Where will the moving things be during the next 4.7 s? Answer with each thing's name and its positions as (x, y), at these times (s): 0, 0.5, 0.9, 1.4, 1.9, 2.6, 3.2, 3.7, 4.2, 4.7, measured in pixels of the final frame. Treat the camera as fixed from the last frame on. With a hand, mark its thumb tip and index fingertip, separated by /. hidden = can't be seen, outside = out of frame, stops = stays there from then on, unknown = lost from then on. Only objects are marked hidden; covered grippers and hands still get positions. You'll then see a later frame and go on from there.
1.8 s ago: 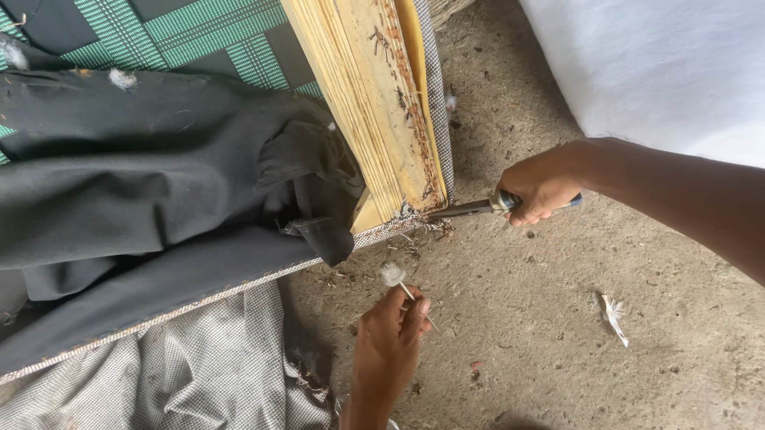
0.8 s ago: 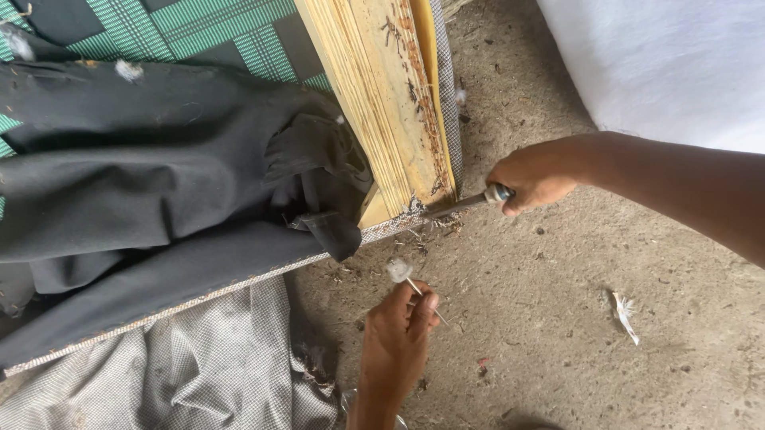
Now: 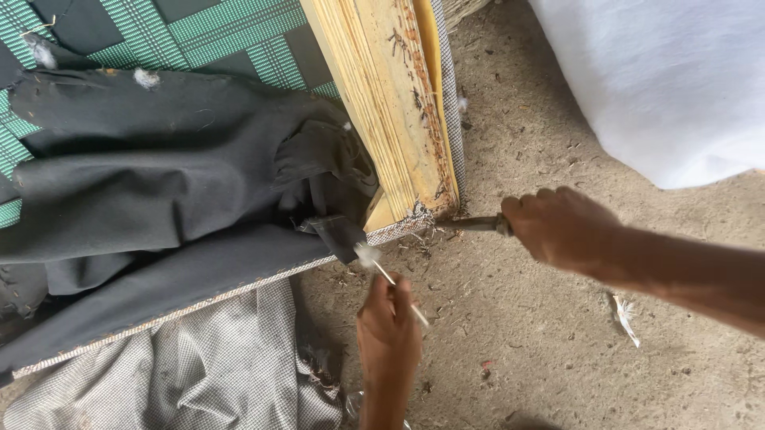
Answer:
needle-nose pliers with blue-grey handles: (502, 223) (515, 239) (527, 245) (517, 247) (492, 267) (507, 237) (513, 238) (510, 239) (514, 231) (445, 178)
screwdriver with translucent white handle: (385, 274) (410, 221) (406, 220) (397, 241) (356, 287) (350, 237) (378, 179) (391, 165) (399, 181) (411, 189)
left hand: (400, 280)/(407, 281) (434, 229)/(443, 233) (438, 228)/(442, 238) (423, 255)/(429, 258) (378, 293)/(394, 291) (376, 229)/(379, 228) (397, 183)/(390, 186) (405, 174)/(398, 175) (410, 187)/(400, 175) (421, 195)/(415, 180)
right hand: (512, 233)/(525, 227) (511, 262)/(522, 263) (517, 267)/(528, 270) (510, 270)/(524, 275) (492, 280)/(500, 275) (497, 260)/(508, 261) (498, 261)/(513, 263) (500, 264)/(513, 265) (504, 257)/(503, 232) (479, 213)/(446, 144)

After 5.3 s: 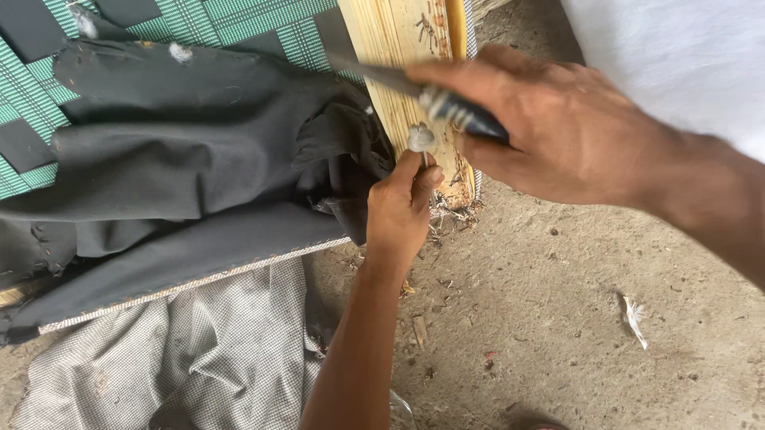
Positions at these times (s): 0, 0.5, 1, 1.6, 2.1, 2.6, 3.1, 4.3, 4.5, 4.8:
needle-nose pliers with blue-grey handles: (438, 103) (446, 86) (478, 76) (453, 86) (460, 53) (468, 89) (513, 118) (515, 203) (508, 196) (497, 180)
screwdriver with translucent white handle: (424, 155) (421, 130) (439, 125) (424, 119) (421, 113) (420, 107) (462, 124) (400, 343) (403, 344) (408, 344)
left hand: (437, 168)/(429, 159) (432, 148)/(425, 145) (449, 149)/(440, 152) (444, 108)/(430, 102) (440, 108)/(431, 104) (437, 106)/(430, 110) (462, 88)/(463, 131) (385, 316)/(403, 349) (389, 317)/(409, 349) (392, 319)/(412, 352)
right hand: (472, 147)/(422, 90) (481, 123)/(438, 62) (495, 114)/(490, 48) (486, 103)/(464, 31) (499, 81)/(446, 20) (504, 109)/(469, 51) (516, 153)/(505, 97) (529, 227)/(527, 219) (516, 214)/(525, 204) (518, 173)/(508, 166)

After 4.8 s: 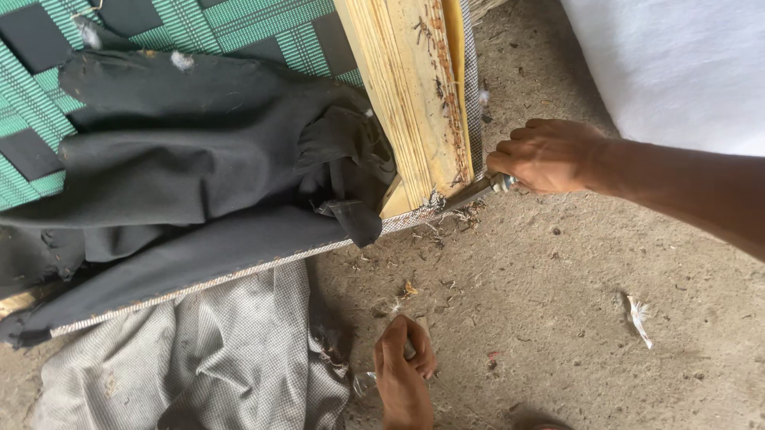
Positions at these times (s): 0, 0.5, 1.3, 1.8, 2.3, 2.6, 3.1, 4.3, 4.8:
needle-nose pliers with blue-grey handles: (498, 183) (521, 203) (531, 226) (528, 236) (474, 312) (488, 323) (503, 320) (471, 140) (457, 85)
screwdriver with translucent white handle: (408, 346) (371, 288) (450, 135) (427, 143) (421, 150) (434, 151) (438, 149) (436, 154) (433, 144)
left hand: (392, 321)/(412, 354) (347, 264)/(379, 286) (470, 116)/(456, 115) (439, 121)/(438, 120) (437, 140)/(434, 137) (446, 140)/(444, 137) (451, 133)/(448, 129) (453, 157)/(442, 128) (454, 153)/(444, 130)
right hand: (519, 176)/(509, 169) (537, 207)/(538, 203) (534, 250)/(547, 246) (522, 267)/(530, 266) (457, 328)/(465, 350) (465, 331)/(468, 353) (481, 333)/(480, 340) (488, 149)/(451, 66) (486, 141)/(438, 56)

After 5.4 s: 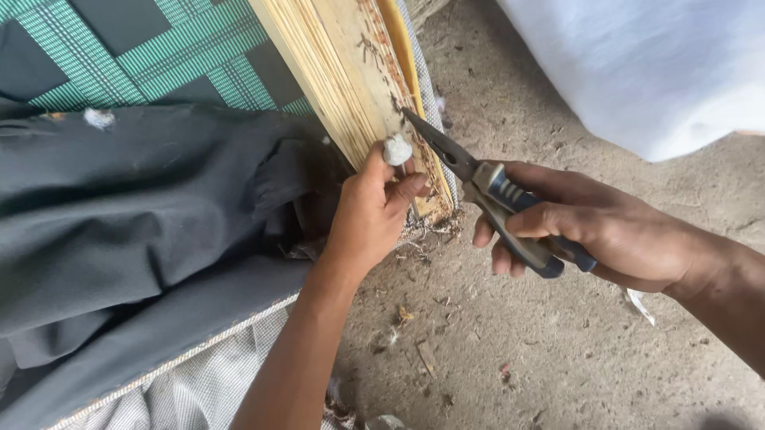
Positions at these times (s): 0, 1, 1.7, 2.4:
needle-nose pliers with blue-grey handles: (488, 185) (515, 193) (463, 14) (423, 113)
left hand: (424, 177)/(412, 158) (407, 164)/(402, 158) (430, 168)/(422, 164) (421, 157)/(419, 156)
right hand: (514, 227)/(484, 209) (539, 238)/(514, 182) (482, 82)/(427, 20) (482, 92)/(407, 74)

